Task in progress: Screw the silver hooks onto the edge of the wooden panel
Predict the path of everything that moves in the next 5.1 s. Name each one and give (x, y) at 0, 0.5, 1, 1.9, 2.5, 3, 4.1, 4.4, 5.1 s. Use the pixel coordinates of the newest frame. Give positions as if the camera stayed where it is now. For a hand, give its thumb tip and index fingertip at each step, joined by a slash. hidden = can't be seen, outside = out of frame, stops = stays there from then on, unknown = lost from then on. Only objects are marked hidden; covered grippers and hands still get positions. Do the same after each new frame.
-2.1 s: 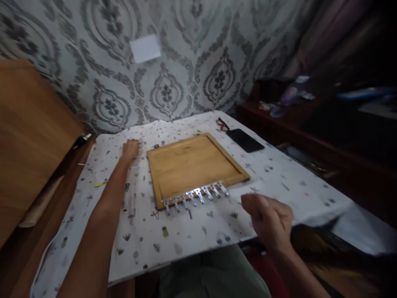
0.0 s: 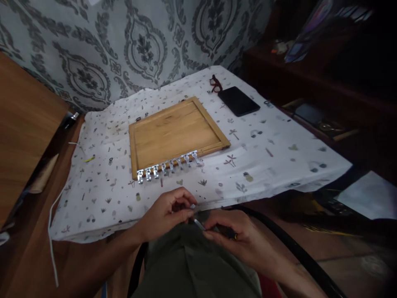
yellow and black screwdriver: (236, 237) (245, 192) (230, 163) (225, 160) (228, 157) (234, 128) (226, 131) stops
silver metal hook: (197, 222) (215, 182) (206, 152) stops
left hand: (196, 213)/(195, 207) (196, 165)/(201, 161) (192, 146)/(198, 152) (206, 156)/(198, 156) (206, 158)/(199, 156) (205, 159)/(198, 157) (204, 160)/(196, 156) (200, 163)/(195, 155) (206, 163)/(199, 155)
right hand: (200, 229)/(206, 237) (216, 184)/(215, 192) (206, 156)/(210, 160) (201, 155)/(207, 160) (204, 150)/(209, 158) (229, 124)/(226, 115) (203, 154)/(206, 164) stops

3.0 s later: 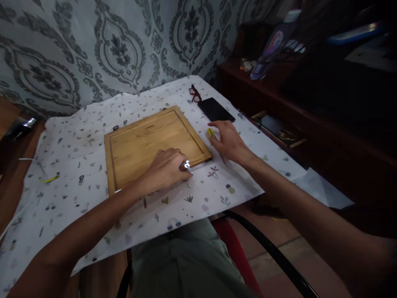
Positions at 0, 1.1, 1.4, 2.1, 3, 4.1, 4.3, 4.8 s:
right hand: (210, 136)/(207, 127) (187, 170)/(191, 179) (188, 170)/(191, 180) (188, 170)/(191, 179) (189, 170)/(192, 180) (191, 170)/(193, 179) stops

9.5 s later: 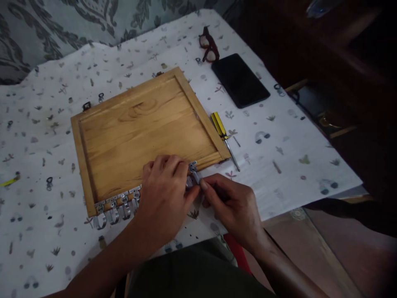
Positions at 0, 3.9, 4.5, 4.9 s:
small screw: hidden hidden (207, 153) (206, 164)
right hand: (201, 181)/(199, 192) (51, 124)/(57, 122) (201, 158)/(205, 148) (209, 167)/(205, 162)

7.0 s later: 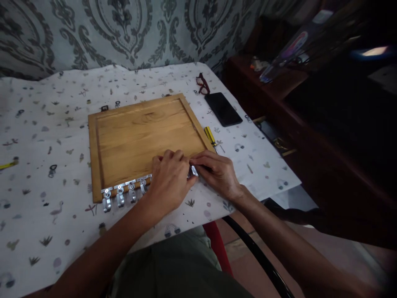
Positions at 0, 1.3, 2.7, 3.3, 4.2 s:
yellow and black screwdriver: (212, 139) (212, 139) (213, 143) (211, 138) (239, 143)
right hand: (194, 163)/(187, 166) (193, 164)/(189, 157) (209, 140)/(210, 137) (207, 136)/(209, 137) (248, 131)/(231, 121)

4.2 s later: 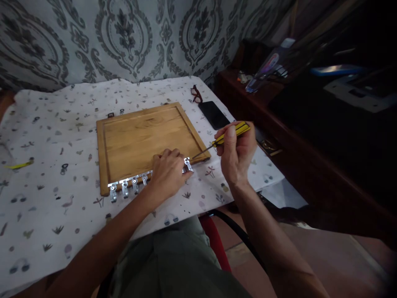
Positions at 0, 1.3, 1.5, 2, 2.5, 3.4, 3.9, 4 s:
yellow and black screwdriver: (222, 139) (207, 142) (203, 142) (202, 145) (196, 145) stops
right hand: (228, 129)/(217, 123) (198, 138)/(203, 134) (206, 136)/(200, 125) (198, 140)/(203, 133) (195, 139)/(199, 133) (198, 137)/(199, 128) stops

